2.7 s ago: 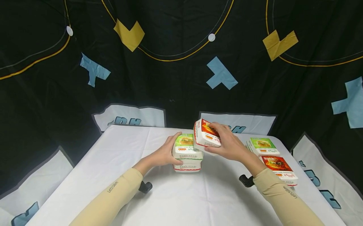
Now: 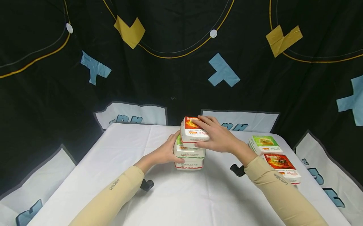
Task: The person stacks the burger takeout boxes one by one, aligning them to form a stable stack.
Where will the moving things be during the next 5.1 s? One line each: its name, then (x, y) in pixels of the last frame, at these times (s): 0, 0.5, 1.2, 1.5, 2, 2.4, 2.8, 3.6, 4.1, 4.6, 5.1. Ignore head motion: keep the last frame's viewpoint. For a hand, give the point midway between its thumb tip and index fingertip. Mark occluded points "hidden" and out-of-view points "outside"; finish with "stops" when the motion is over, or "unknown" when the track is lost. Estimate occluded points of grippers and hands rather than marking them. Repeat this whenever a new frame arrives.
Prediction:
left hand: (180, 145) (180, 144) (181, 144) (181, 146) (181, 147) (181, 147) (181, 147) (182, 143) (176, 128) (182, 128) (183, 130)
right hand: (189, 132) (187, 132) (185, 132) (184, 132) stops

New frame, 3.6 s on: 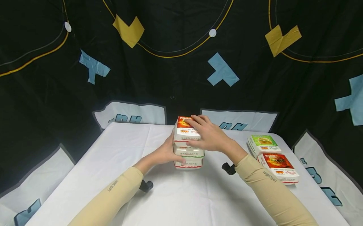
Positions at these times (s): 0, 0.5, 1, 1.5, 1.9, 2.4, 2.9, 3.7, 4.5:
left hand: (181, 142) (175, 128) (181, 128) stops
right hand: (182, 131) (182, 131) (181, 131) (181, 133) (182, 133) (182, 134) (189, 134) (203, 139) (219, 149)

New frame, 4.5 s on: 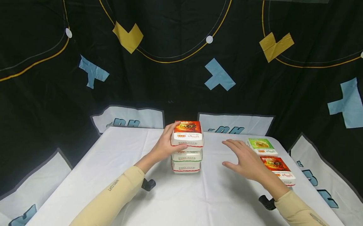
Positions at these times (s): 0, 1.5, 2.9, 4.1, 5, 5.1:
right hand: (217, 152) (247, 164) (263, 172) stops

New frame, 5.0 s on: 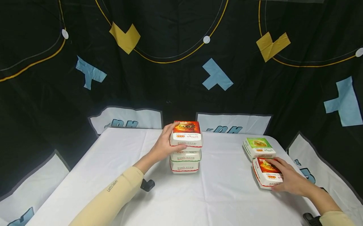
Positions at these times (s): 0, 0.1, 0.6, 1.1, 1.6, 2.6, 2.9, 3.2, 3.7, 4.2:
red-topped burger box: (269, 173) (269, 173) (268, 172) (265, 170) (258, 167) (246, 156) (242, 151) (237, 147) (231, 140) (229, 134)
right hand: (261, 173) (261, 173) (260, 172) (257, 171) (250, 167) (238, 156) (235, 151) (230, 147) (225, 142) (223, 136)

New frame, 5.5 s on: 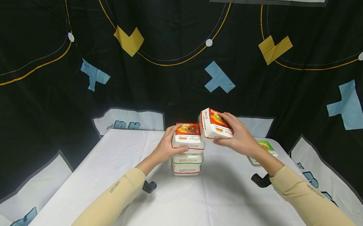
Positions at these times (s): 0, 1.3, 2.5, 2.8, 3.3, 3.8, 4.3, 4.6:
red-topped burger box: (217, 125) (202, 122) (197, 124) (194, 123) (190, 123) stops
right hand: (211, 127) (198, 124) (194, 124) (191, 124) (187, 124) stops

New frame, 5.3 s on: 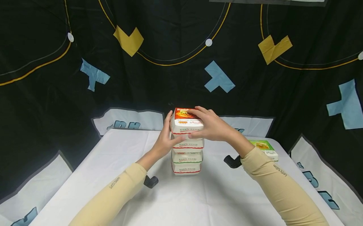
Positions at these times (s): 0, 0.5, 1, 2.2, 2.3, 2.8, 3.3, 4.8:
right hand: (184, 123) (185, 123) (185, 123) (212, 128) (216, 129) (232, 132) (241, 137) (250, 150)

